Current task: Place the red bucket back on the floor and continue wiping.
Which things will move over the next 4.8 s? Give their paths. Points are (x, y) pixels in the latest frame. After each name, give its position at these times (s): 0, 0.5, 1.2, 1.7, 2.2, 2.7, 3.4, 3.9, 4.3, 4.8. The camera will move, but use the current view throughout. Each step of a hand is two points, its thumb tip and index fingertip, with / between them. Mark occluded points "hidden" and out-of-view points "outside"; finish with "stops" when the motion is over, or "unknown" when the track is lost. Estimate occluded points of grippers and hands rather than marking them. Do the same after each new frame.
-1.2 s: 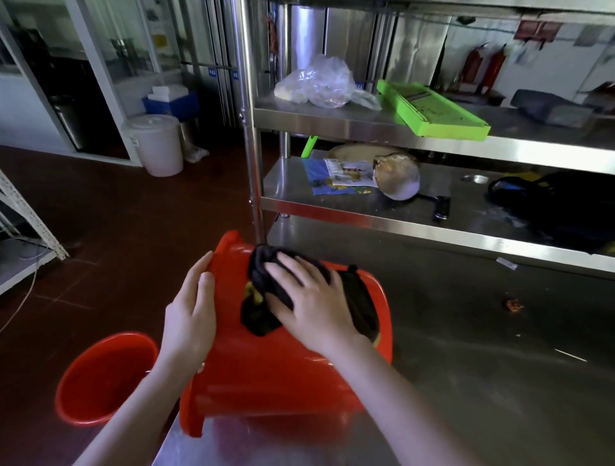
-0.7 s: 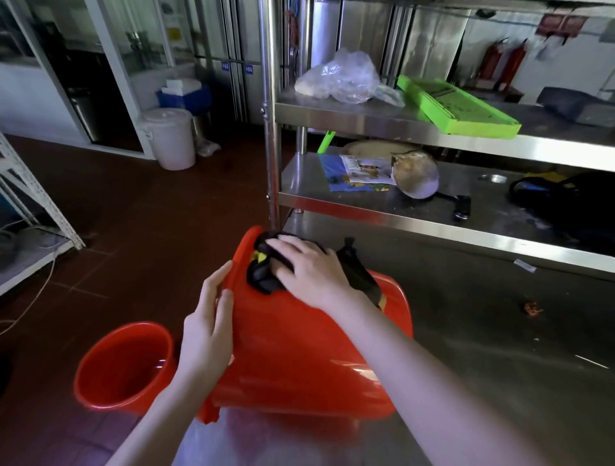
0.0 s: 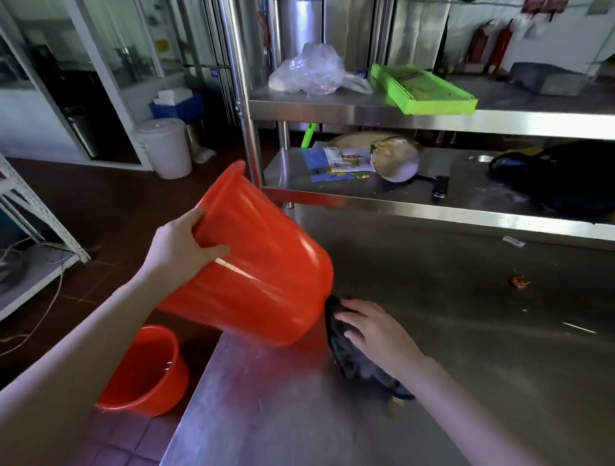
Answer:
red plastic bucket with wire handle: (252, 264) (207, 280) (147, 300) (158, 312) (151, 304) (181, 305) (229, 318) (233, 312) (231, 311) (248, 315)
left hand: (229, 247)/(214, 213) (214, 331)/(211, 306) (45, 363)/(13, 338) (78, 356)/(59, 329) (70, 329)/(66, 306) (120, 316)/(114, 300) (196, 330)/(188, 326) (205, 324)/(193, 319) (199, 332)/(198, 320) (217, 339)/(217, 325)
right hand: (345, 330)/(331, 311) (244, 268)/(287, 232) (195, 306)/(212, 257) (201, 309)/(224, 274) (161, 310)/(196, 278) (189, 315)/(213, 296) (245, 322)/(256, 308) (248, 320)/(260, 308) (235, 335)/(238, 329) (256, 340)/(259, 329)

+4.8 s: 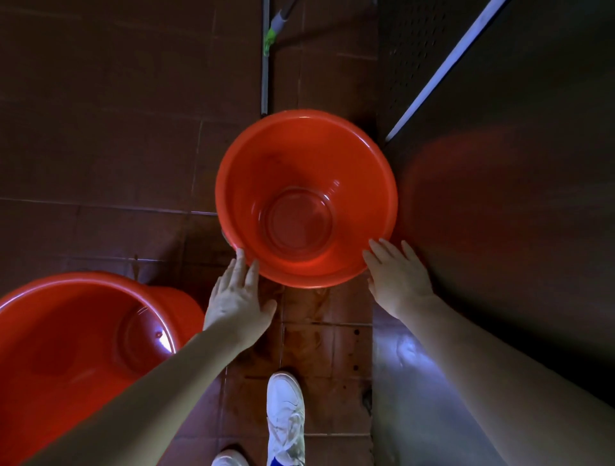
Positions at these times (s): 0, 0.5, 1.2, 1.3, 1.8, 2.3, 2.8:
red plastic bucket: (91, 367) (91, 367) (110, 336) (111, 332) (160, 326) (253, 328) (294, 339)
left hand: (276, 293)/(254, 250) (180, 355)/(176, 317) outside outside outside outside outside
right hand: (366, 274)/(361, 241) (319, 331)/(310, 289) outside/(129, 429) (146, 461)/(120, 426) outside/(198, 435) outside/(307, 442) outside/(359, 448)

